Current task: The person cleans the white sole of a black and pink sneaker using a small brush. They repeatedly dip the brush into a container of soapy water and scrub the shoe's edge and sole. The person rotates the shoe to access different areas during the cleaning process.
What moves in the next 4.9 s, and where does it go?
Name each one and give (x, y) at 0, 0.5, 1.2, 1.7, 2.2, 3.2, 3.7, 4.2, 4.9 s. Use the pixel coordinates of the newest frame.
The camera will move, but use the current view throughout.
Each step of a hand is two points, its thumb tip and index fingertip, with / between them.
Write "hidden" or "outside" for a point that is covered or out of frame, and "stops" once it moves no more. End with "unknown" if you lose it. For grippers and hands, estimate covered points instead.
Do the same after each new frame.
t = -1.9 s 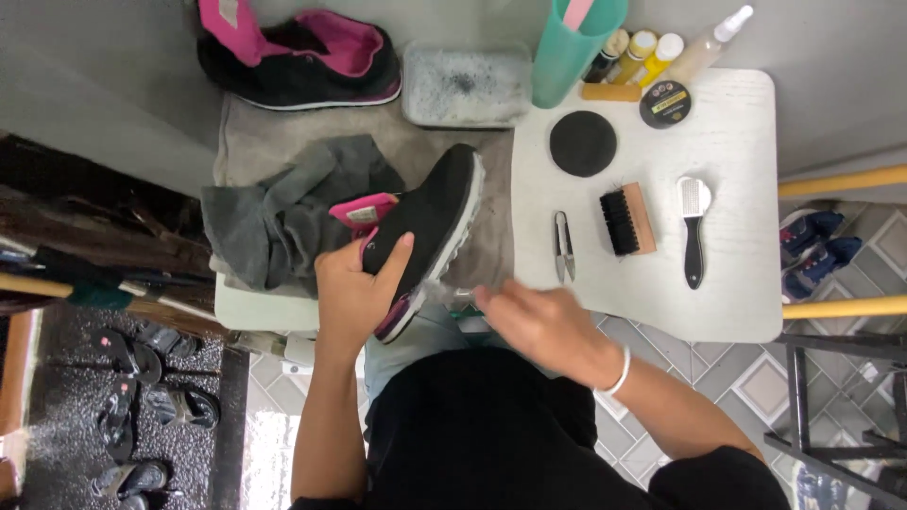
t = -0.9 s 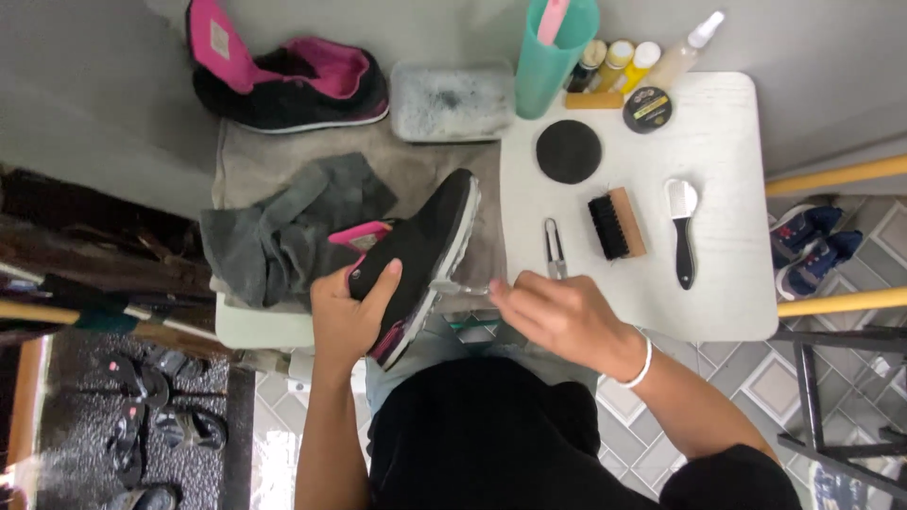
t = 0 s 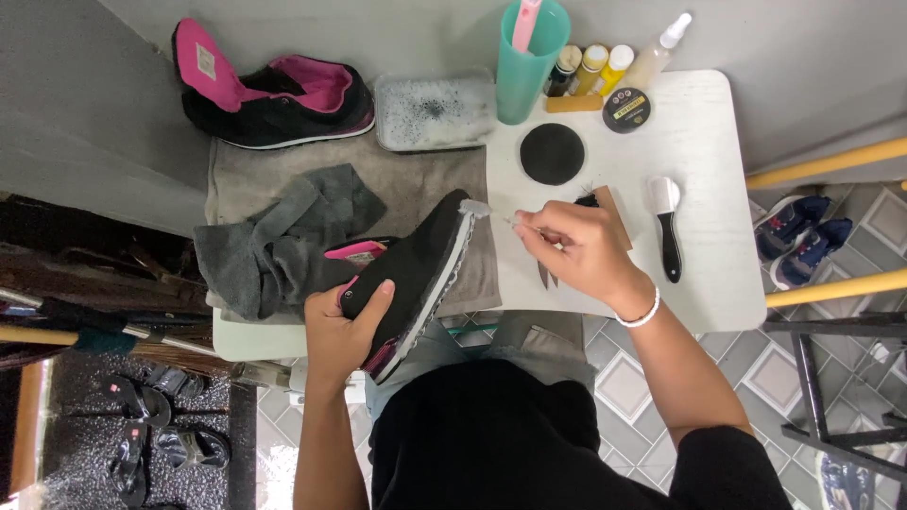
black and pink sneaker: (411, 278) (412, 278) (401, 261) (409, 229) (409, 227) (410, 233) (413, 240) (415, 239) (424, 237)
clear toothbrush: (513, 222) (515, 225) (497, 249) (484, 279) (477, 290) (482, 282) (495, 259) (483, 271) (477, 298)
left hand: (386, 285)/(380, 327) (386, 285)/(380, 324) (381, 264)/(374, 319) (389, 233)/(380, 296) (391, 230)/(380, 294) (396, 233)/(386, 293) (396, 238)/(384, 297) (397, 235)/(385, 292) (410, 243)/(395, 287)
right hand: (523, 223)/(530, 239) (525, 224)/(534, 241) (509, 253)/(513, 266) (490, 282)/(511, 305) (484, 294)/(496, 311) (490, 284)/(507, 303) (503, 266)/(518, 286) (492, 275)/(507, 293) (483, 296)/(492, 315)

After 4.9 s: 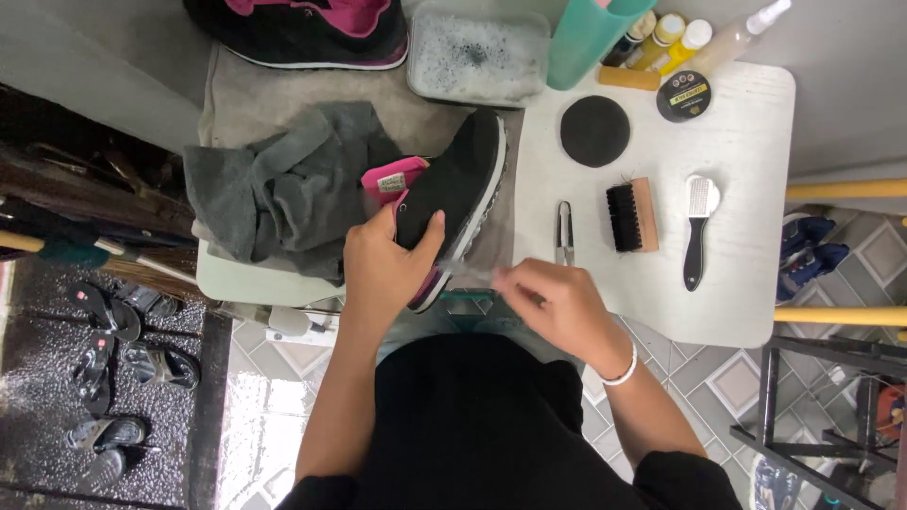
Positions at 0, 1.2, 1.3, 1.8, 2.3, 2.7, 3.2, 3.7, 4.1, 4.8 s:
clear toothbrush: (493, 278) (482, 279) (499, 258) (495, 265) (500, 260) (500, 262) (524, 231) (493, 275) (487, 294) (502, 270)
left hand: (430, 207)/(408, 253) (428, 219)/(386, 269) (426, 221)/(388, 271) (424, 219)/(391, 270) (426, 220)/(394, 272) (424, 221)/(397, 273) (423, 228)/(398, 276) (427, 226)/(404, 278) (425, 225)/(402, 280) (424, 236)/(396, 287)
right hand: (499, 277)/(506, 297) (487, 278)/(495, 300) (503, 260)/(507, 277) (500, 268)/(504, 289) (507, 260)/(513, 280) (506, 262)/(512, 280) (528, 229)/(529, 251) (500, 277)/(505, 299) (493, 288)/(500, 304) (503, 271)/(505, 285)

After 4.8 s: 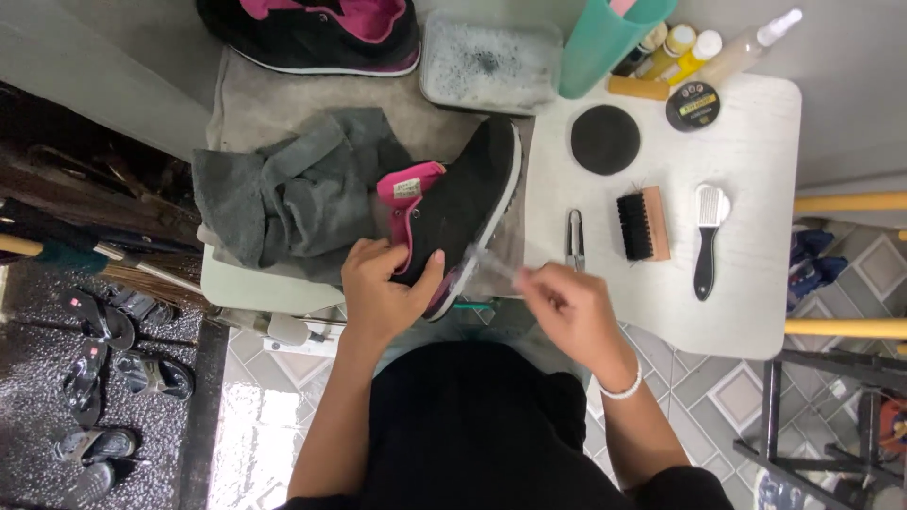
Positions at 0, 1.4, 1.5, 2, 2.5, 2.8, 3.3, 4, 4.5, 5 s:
black and pink sneaker: (459, 210) (459, 195) (457, 194) (454, 193) (452, 198) (450, 199) (451, 202) (454, 203) (453, 196) (451, 184)
clear toothbrush: (516, 276) (517, 284) (510, 292) (509, 293) (513, 280) (505, 294) (513, 275) (528, 262) (511, 288) (513, 287)
left hand: (438, 241)/(408, 293) (439, 230)/(410, 293) (436, 230)/(409, 293) (431, 232)/(409, 291) (431, 235)/(406, 295) (429, 235)/(404, 296) (429, 238)/(409, 298) (432, 240)/(407, 299) (432, 234)/(410, 294) (430, 222)/(411, 287)
right hand: (516, 277)/(519, 292) (520, 283)/(529, 303) (513, 292)/(521, 314) (511, 292)/(523, 318) (518, 281)/(524, 298) (507, 295)/(518, 317) (519, 276)/(525, 293) (538, 264)/(540, 286) (518, 289)/(528, 310) (518, 288)/(526, 314)

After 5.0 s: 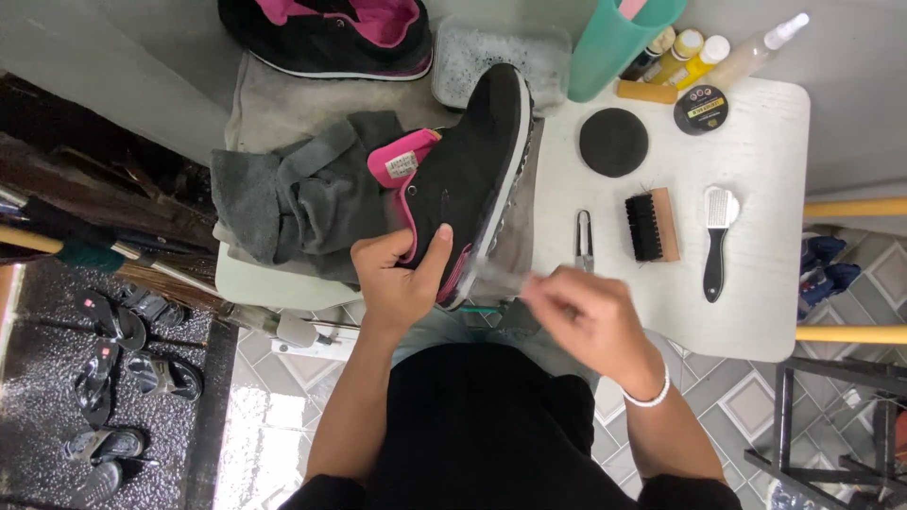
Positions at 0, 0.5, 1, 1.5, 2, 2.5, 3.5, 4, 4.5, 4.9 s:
black and pink sneaker: (462, 181) (462, 187) (461, 188) (463, 195) (466, 197) (462, 199) (461, 202) (448, 206) (447, 178) (447, 176)
clear toothbrush: (523, 283) (519, 286) (523, 278) (527, 281) (546, 252) (546, 243) (549, 250) (549, 227) (532, 259) (521, 272)
left hand: (442, 218)/(422, 282) (440, 224)/(419, 289) (440, 225)/(417, 288) (444, 230)/(419, 294) (446, 234)/(420, 296) (443, 232)/(413, 297) (426, 235)/(413, 283) (398, 239)/(396, 272) (421, 224)/(412, 287) (425, 218)/(409, 284)
right hand: (527, 284)/(535, 310) (527, 284)/(535, 308) (528, 277)/(531, 295) (530, 283)/(539, 302) (552, 253)/(553, 277) (552, 243)/(555, 271) (559, 252)/(559, 269) (557, 234)/(554, 237) (543, 262)/(546, 282) (526, 277)/(531, 289)

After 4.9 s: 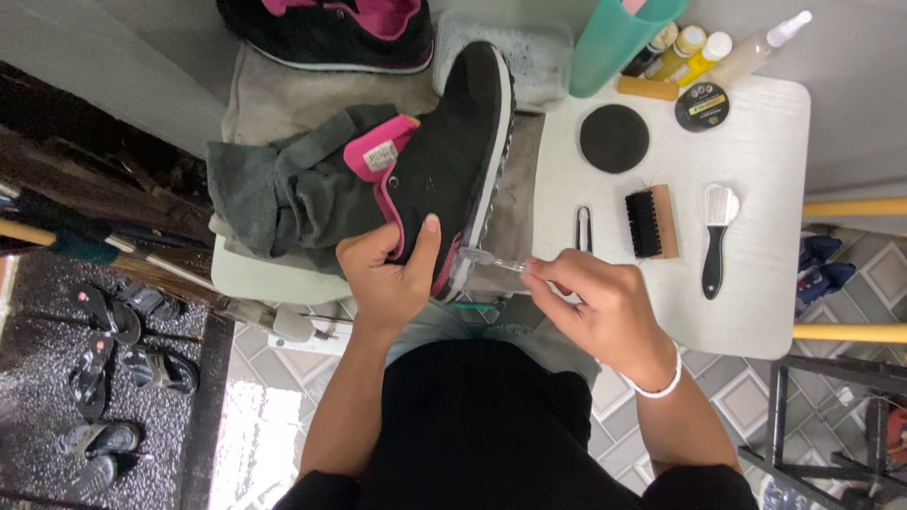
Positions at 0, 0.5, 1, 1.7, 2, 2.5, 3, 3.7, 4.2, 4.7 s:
black and pink sneaker: (446, 169) (442, 169) (451, 178) (465, 178) (468, 181) (464, 185) (454, 187) (440, 174) stops
clear toothbrush: (520, 266) (504, 289) (509, 285) (531, 260) (527, 264) (550, 224) (545, 213) (519, 246) (519, 255) (500, 292)
left hand: (424, 211)/(408, 278) (419, 211)/(405, 279) (428, 216)/(402, 282) (441, 214)/(415, 279) (444, 216)/(418, 280) (440, 219)/(414, 280) (429, 220)/(402, 282) (420, 213)/(397, 278) stops
right hand: (525, 271)/(530, 283) (512, 288)/(523, 309) (520, 283)/(531, 307) (539, 269)/(551, 289) (540, 268)/(547, 286) (557, 225)/(564, 249) (556, 214)/(562, 242) (524, 249)/(533, 274) (528, 253)/(536, 278) (504, 293)/(517, 315)

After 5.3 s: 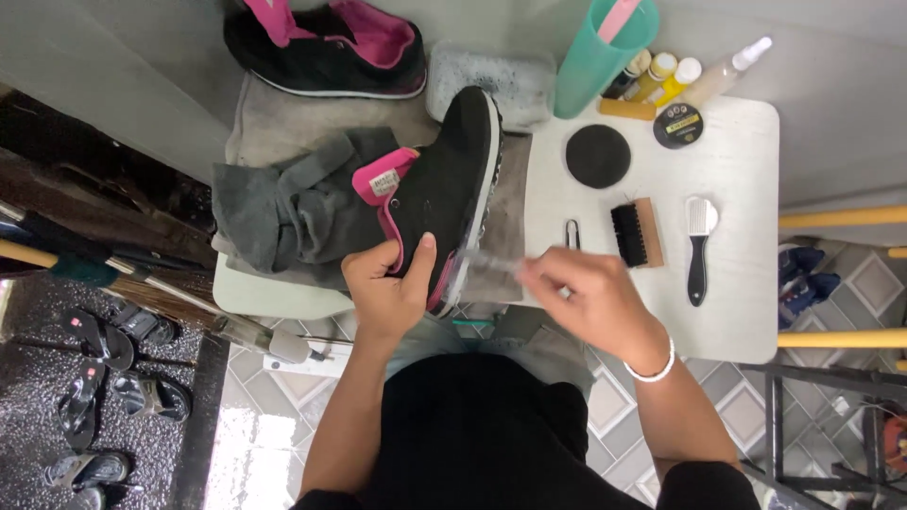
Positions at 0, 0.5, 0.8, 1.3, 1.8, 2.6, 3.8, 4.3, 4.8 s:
black and pink sneaker: (439, 197) (441, 203) (440, 206) (441, 211) (438, 204) (434, 196) (434, 202) (433, 205) (432, 216)
clear toothbrush: (519, 266) (508, 276) (518, 255) (526, 247) (511, 277) (513, 265) (495, 302) (507, 282) (505, 279)
left hand: (419, 233)/(405, 293) (425, 231)/(403, 295) (421, 237)/(398, 299) (421, 240)/(402, 300) (419, 238)/(403, 295) (416, 230)/(407, 287) (416, 235)/(408, 295) (417, 241)/(411, 294) (413, 251)/(405, 302)
right hand: (523, 268)/(533, 290) (517, 279)/(529, 298) (531, 260)/(539, 280) (537, 253)/(542, 274) (524, 280)/(533, 299) (524, 266)/(537, 293) (504, 298)/(528, 328) (515, 286)/(529, 306) (517, 284)/(532, 304)

